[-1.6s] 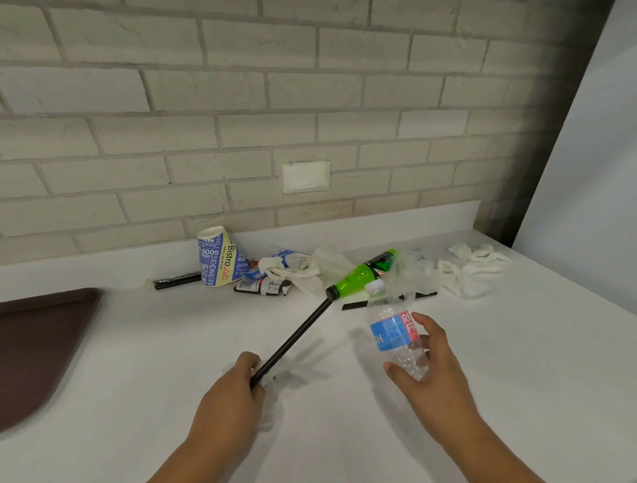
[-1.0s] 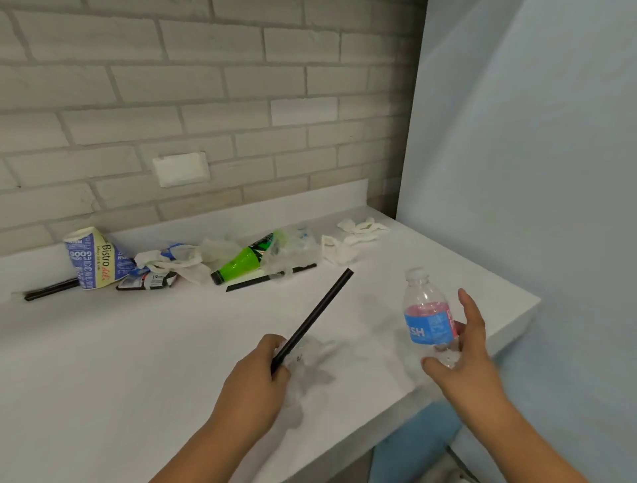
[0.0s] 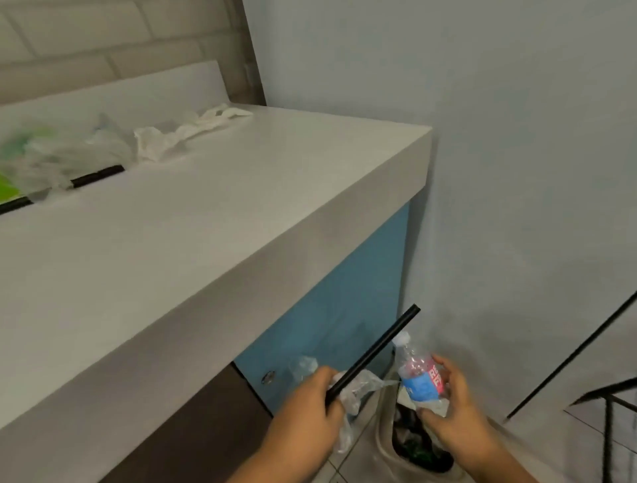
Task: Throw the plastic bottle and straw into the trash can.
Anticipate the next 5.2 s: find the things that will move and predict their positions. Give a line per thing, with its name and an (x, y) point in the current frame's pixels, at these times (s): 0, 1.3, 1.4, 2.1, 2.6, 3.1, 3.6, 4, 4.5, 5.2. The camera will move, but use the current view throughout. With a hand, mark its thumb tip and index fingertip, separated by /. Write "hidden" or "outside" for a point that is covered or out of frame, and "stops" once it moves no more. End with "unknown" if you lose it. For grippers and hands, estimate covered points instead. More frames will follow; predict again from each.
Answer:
clear water bottle with blue and pink label: (420, 378) (406, 455) (406, 455) (405, 452) (405, 452) (404, 455) (433, 435) (433, 439) (438, 441) hidden
black straw with crumpled clear wrapper: (369, 358) (387, 408) (407, 427) (438, 429) (420, 448) hidden hidden hidden hidden hidden
left hand: (344, 392)/(348, 384) (364, 423)/(366, 426) (381, 434)/(384, 434) (385, 433)/(390, 426) (364, 438)/(369, 431) (381, 442)/(402, 421) (378, 444)/(402, 419) (388, 448)/(402, 421) (384, 429)/(390, 424) (365, 428)/(376, 430)
right hand: (412, 416)/(426, 356) (394, 441)/(395, 425) (395, 440)/(390, 420) (426, 430)/(424, 427) (412, 447)/(401, 426) (385, 466)/(387, 448) (433, 456)/(423, 439) (417, 449)/(414, 439) (399, 450)/(391, 439) (380, 411)/(372, 417)

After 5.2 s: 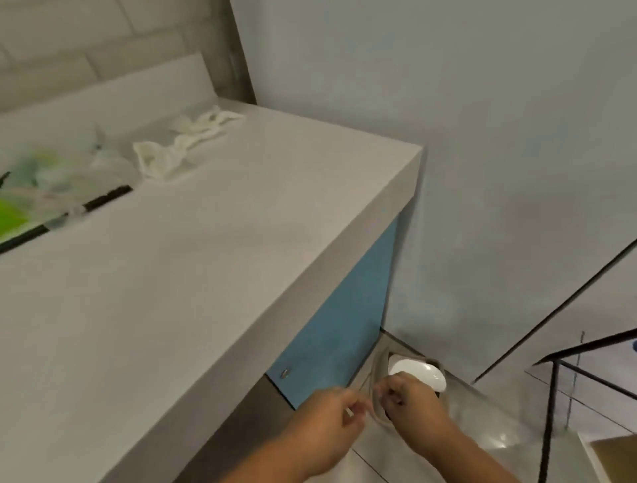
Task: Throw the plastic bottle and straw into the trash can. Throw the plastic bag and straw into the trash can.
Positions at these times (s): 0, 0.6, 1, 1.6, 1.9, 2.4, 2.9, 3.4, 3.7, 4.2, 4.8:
crumpled clear plastic bag: (70, 181) (70, 181) (70, 181) (70, 181) (70, 181) (70, 181) (45, 205) outside outside outside outside
black straw: (62, 220) (62, 220) (62, 220) (62, 220) (62, 220) (62, 220) (62, 220) (62, 220) (65, 228) (86, 237) (87, 240)
left hand: (370, 412)/(378, 413) (208, 340)/(229, 325) (9, 441)/(34, 412) outside outside outside outside outside outside outside outside
right hand: (378, 394)/(373, 401) (312, 295)/(287, 299) (187, 298)/(155, 318) outside (4, 287)/outside (67, 205)/(40, 146) (73, 212)/(42, 202) outside outside/(13, 222) (60, 224)/(47, 213) (56, 232)/(44, 223)

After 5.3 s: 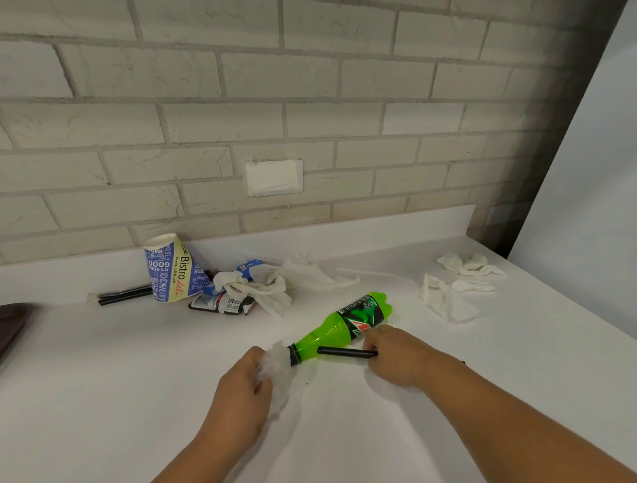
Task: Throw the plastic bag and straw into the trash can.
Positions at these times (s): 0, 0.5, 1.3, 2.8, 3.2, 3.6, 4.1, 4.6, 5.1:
crumpled clear plastic bag: (276, 373) (262, 379) (369, 444) outside outside outside outside outside outside
black straw: (368, 355) (366, 373) (515, 467) outside outside outside outside outside outside
green Mountain Dew bottle: (343, 327) (342, 346) (342, 356) stops
left hand: (258, 377)/(263, 380) (247, 379)/(255, 382) (362, 434)/(373, 415) outside outside outside outside outside outside
right hand: (372, 357)/(365, 354) (372, 385)/(369, 391) outside outside outside outside outside outside outside

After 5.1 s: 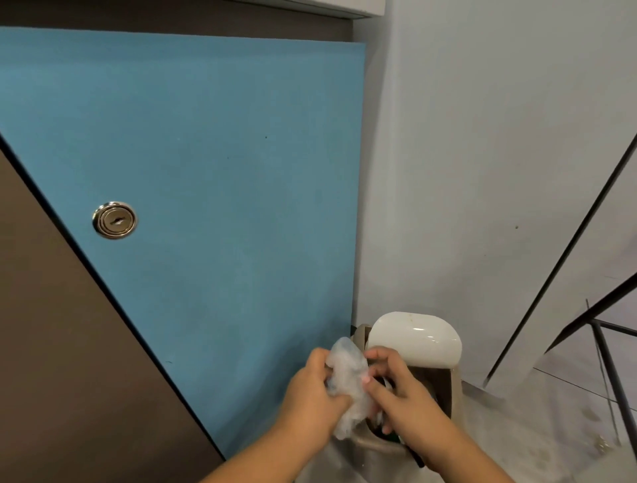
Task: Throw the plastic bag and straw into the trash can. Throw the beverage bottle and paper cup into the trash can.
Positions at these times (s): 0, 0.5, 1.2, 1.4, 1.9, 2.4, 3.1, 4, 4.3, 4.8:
crumpled clear plastic bag: (348, 385) (382, 390) (383, 377) stops
left hand: (352, 390)/(343, 371) (346, 389)/(343, 369) (319, 400)/(318, 380) (319, 400)/(319, 382) (341, 396)/(345, 384) (343, 296)/(345, 281) unknown
right hand: (362, 378)/(359, 363) (397, 397)/(387, 394) (373, 413)/(346, 388) (383, 409)/(349, 393) (378, 396)/(362, 388) (402, 256)/(385, 254) unknown

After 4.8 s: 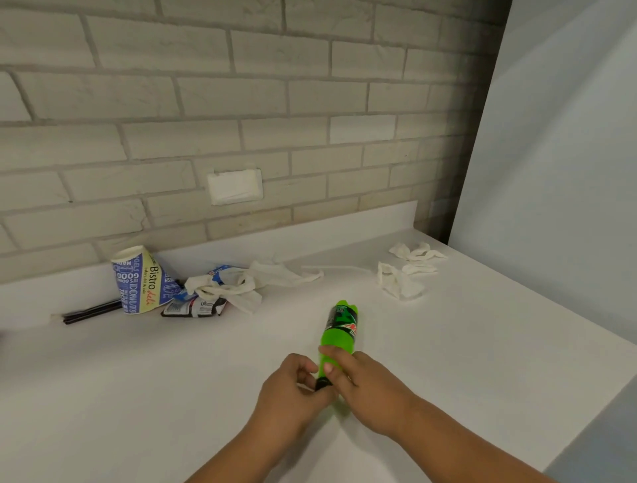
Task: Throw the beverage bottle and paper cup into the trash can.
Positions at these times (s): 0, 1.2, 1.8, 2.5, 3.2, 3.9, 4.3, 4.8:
green Mountain Dew bottle: (337, 342) (328, 326) (327, 327) (367, 335) outside outside outside outside
blue printed paper cup: (142, 281) hidden (147, 324) (169, 325) (454, 403) outside outside outside
left hand: (338, 393)/(319, 374) (129, 259)/(97, 279) (165, 313)/(115, 316) (203, 342)/(168, 322) (546, 440)/(498, 398) outside outside outside
right hand: (323, 364)/(312, 343) (350, 372)/(335, 355) (349, 372)/(334, 356) (384, 380)/(362, 354) outside outside outside outside

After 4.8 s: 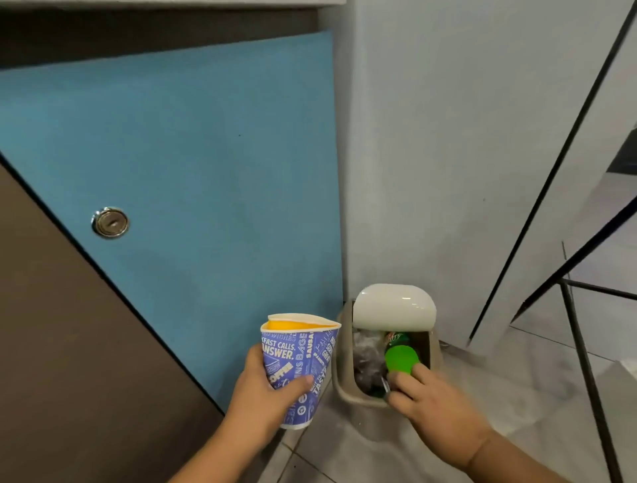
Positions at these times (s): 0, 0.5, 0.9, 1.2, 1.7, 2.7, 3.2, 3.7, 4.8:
blue printed paper cup: (297, 367) (287, 393) (326, 383) (360, 384) (375, 365) (379, 362) (378, 361) (373, 362) (388, 293)
left hand: (316, 383)/(285, 352) (306, 411)/(277, 375) (330, 411)/(317, 365) (365, 406)/(358, 352) (316, 401)/(315, 378) (301, 408)/(303, 397) (302, 409)/(306, 398) (304, 404)/(308, 393) (327, 300)/(335, 280)
right hand: (405, 409)/(396, 403) (409, 418)/(400, 391) (389, 367)/(381, 338) (356, 401)/(366, 356) (387, 404)/(381, 358) (392, 418)/(379, 383) (388, 394)/(365, 358) (389, 382)/(386, 356) (418, 224)/(399, 223)

